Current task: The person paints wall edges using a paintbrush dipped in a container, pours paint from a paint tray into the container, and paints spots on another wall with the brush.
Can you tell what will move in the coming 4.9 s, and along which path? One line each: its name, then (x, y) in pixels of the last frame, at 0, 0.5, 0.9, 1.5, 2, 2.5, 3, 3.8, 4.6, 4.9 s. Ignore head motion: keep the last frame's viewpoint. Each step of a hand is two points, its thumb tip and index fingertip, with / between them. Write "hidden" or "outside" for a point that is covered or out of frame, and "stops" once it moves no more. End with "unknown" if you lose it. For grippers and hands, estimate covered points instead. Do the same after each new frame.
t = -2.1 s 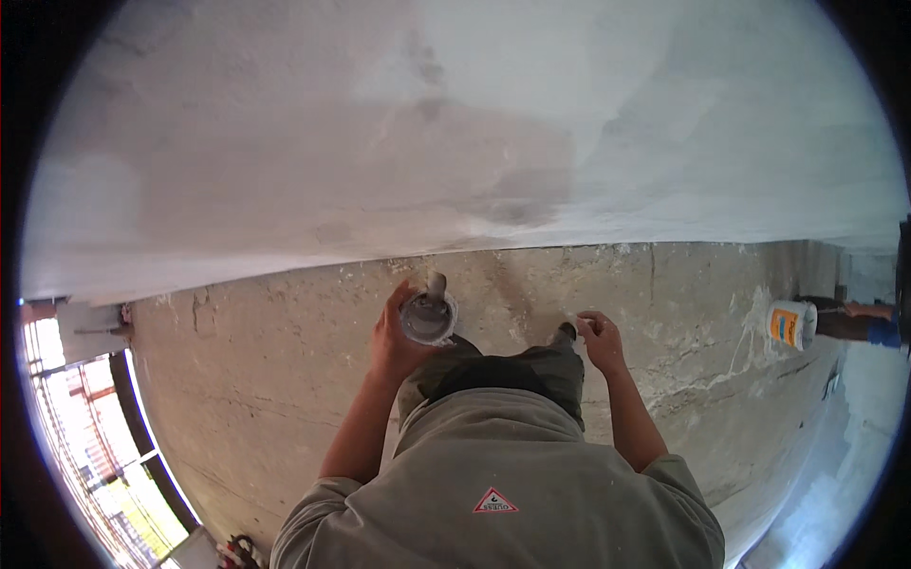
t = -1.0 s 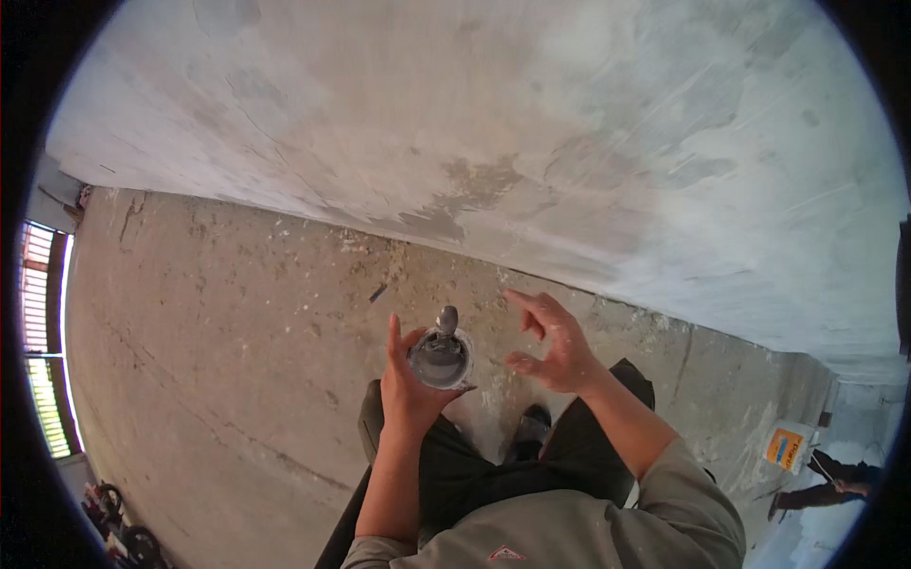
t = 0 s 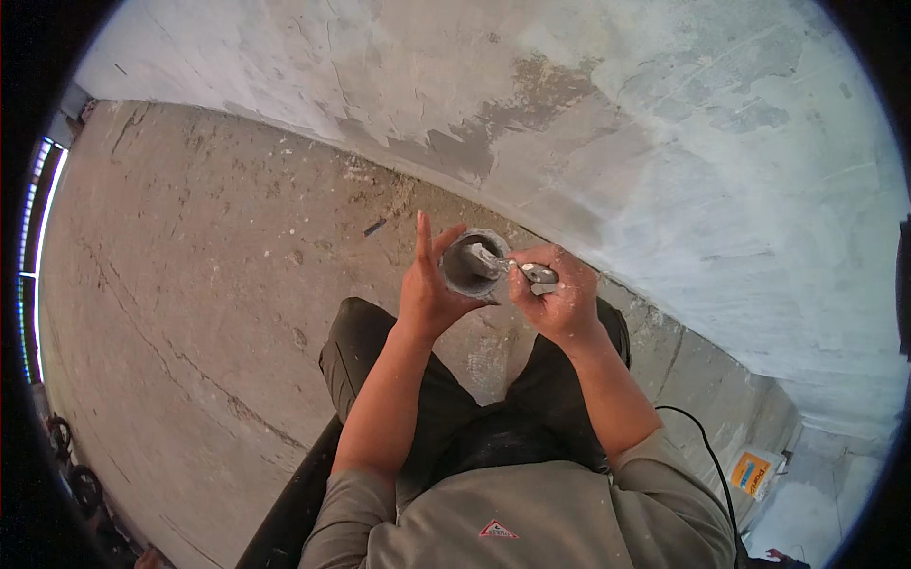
small plastic paint cup: (474, 265) (472, 262) (474, 264) (477, 276) (474, 277) (439, 262) stops
paintbrush with gray handle: (507, 265) (520, 256) (507, 292) (522, 277) (526, 281) (538, 274) (599, 132) (562, 168) (584, 148) (615, 149)
left hand: (495, 298)/(417, 213) (497, 298)/(409, 213) (499, 296)/(409, 216) (499, 310)/(413, 223) (495, 310)/(404, 226) (467, 285)/(362, 229) (466, 279)/(359, 224) stops
right hand: (519, 266)/(527, 254) (548, 258)/(556, 249) (521, 296)/(530, 281) (550, 276)/(553, 268) (568, 283)/(567, 280) (566, 291)/(567, 280) (616, 176)/(619, 162) (579, 213)/(568, 200) (602, 207)/(599, 194) (610, 232)/(602, 231)

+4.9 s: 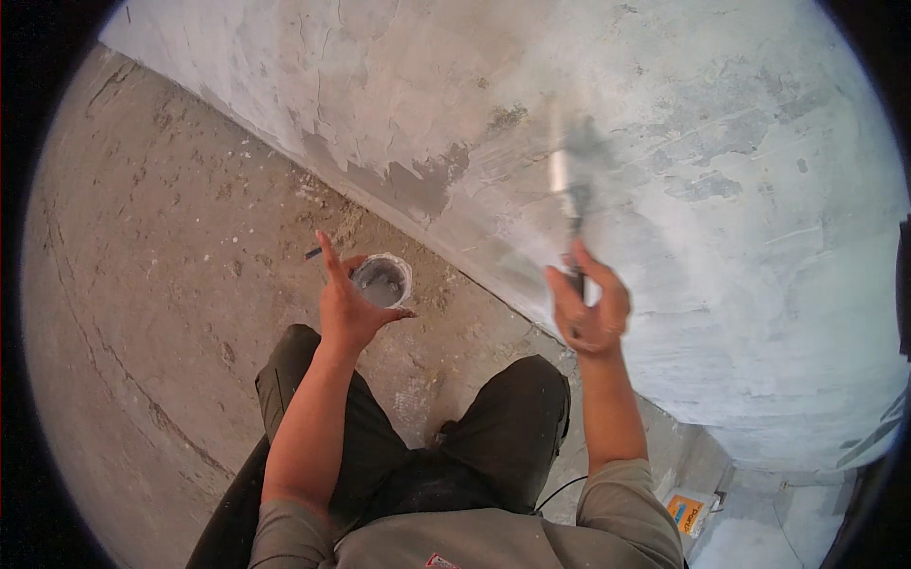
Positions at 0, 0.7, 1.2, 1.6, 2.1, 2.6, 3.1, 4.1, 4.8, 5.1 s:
paintbrush with gray handle: (571, 196) (602, 191) (546, 169) (489, 211) (550, 158) (562, 191) (502, 251) (611, 196) (565, 242) (491, 255)
right hand: (556, 273)/(550, 271) (569, 269)/(574, 266) (553, 235)/(551, 221) (495, 272)/(482, 269) (543, 229)/(536, 225) (570, 251)/(573, 240) (513, 291)/(504, 287) (592, 266)/(595, 264) (554, 295)/(563, 288) (496, 297)/(496, 287)

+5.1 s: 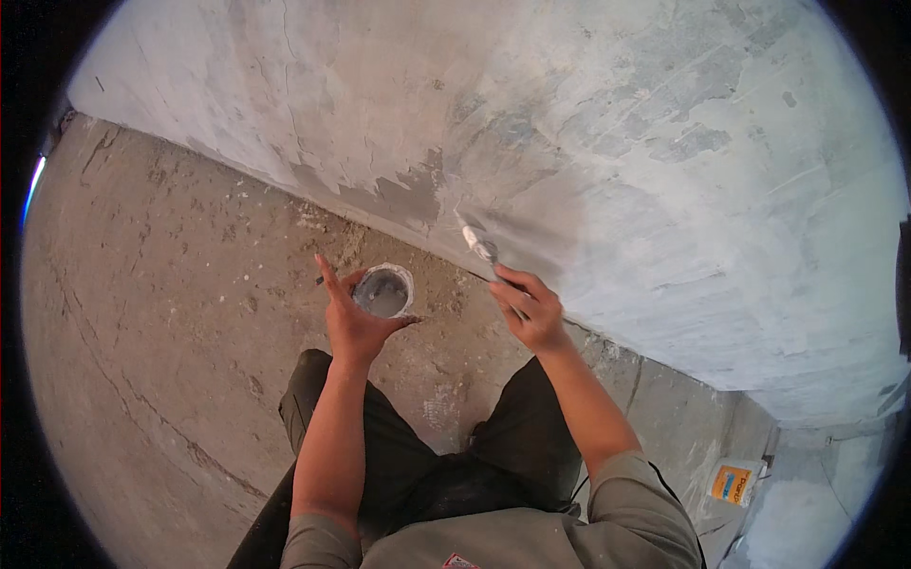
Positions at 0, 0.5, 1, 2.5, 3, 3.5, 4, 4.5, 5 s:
paintbrush with gray handle: (487, 253) (513, 226) (488, 210) (456, 202) (463, 199) (440, 244) (456, 217) (568, 180) (468, 220)
right hand: (499, 294)/(496, 285) (516, 288)/(514, 287) (501, 259)/(497, 250) (462, 271)/(443, 264) (468, 246)/(454, 235) (451, 272)/(433, 261) (466, 277)/(451, 270) (564, 259)/(561, 262) (479, 249)/(475, 240)

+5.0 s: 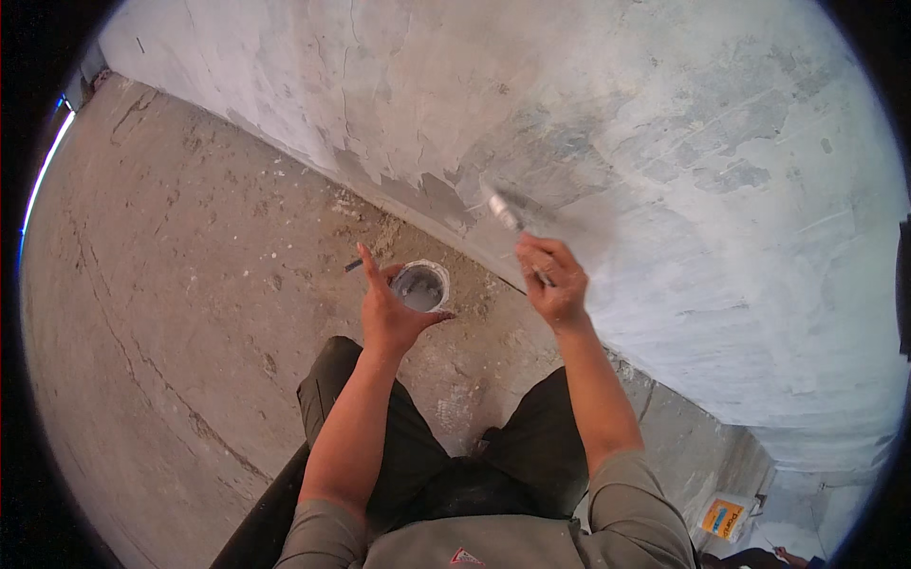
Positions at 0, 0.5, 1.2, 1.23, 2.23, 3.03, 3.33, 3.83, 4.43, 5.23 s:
paintbrush with gray handle: (515, 226) (590, 213) (609, 241) (607, 248) (570, 265) (537, 234) (571, 210) (561, 234) (573, 221) (518, 193)
right hand: (522, 256)/(520, 247) (563, 281)/(559, 285) (610, 312)/(604, 311) (609, 316)/(604, 315) (563, 332)/(549, 334) (536, 295)/(530, 298) (555, 288)/(547, 290) (563, 302)/(557, 304) (569, 306)/(562, 306) (513, 284)/(506, 285)

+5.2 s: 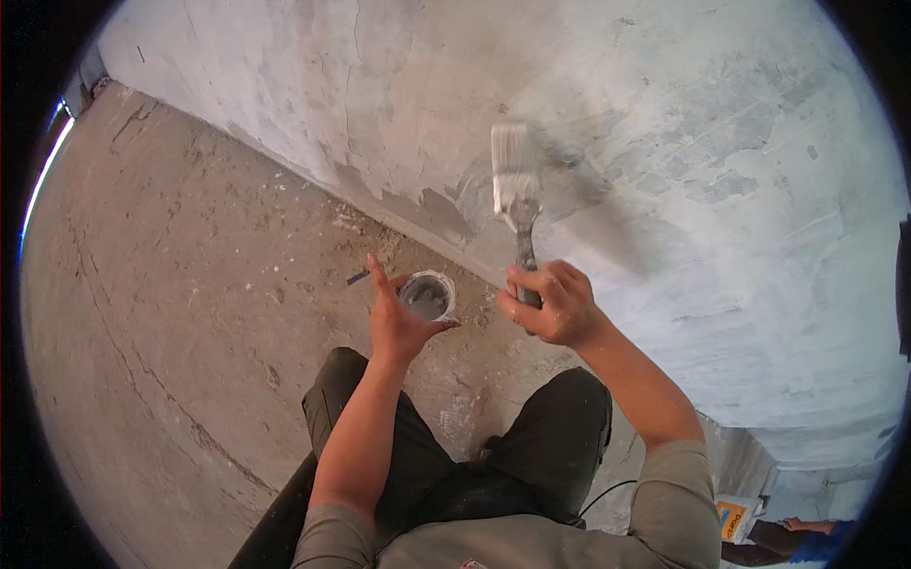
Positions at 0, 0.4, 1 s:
paintbrush with gray handle: (520, 211) (529, 209) (564, 198)
right hand: (515, 297)/(509, 299) (519, 296)/(512, 296) (554, 266)/(545, 262)

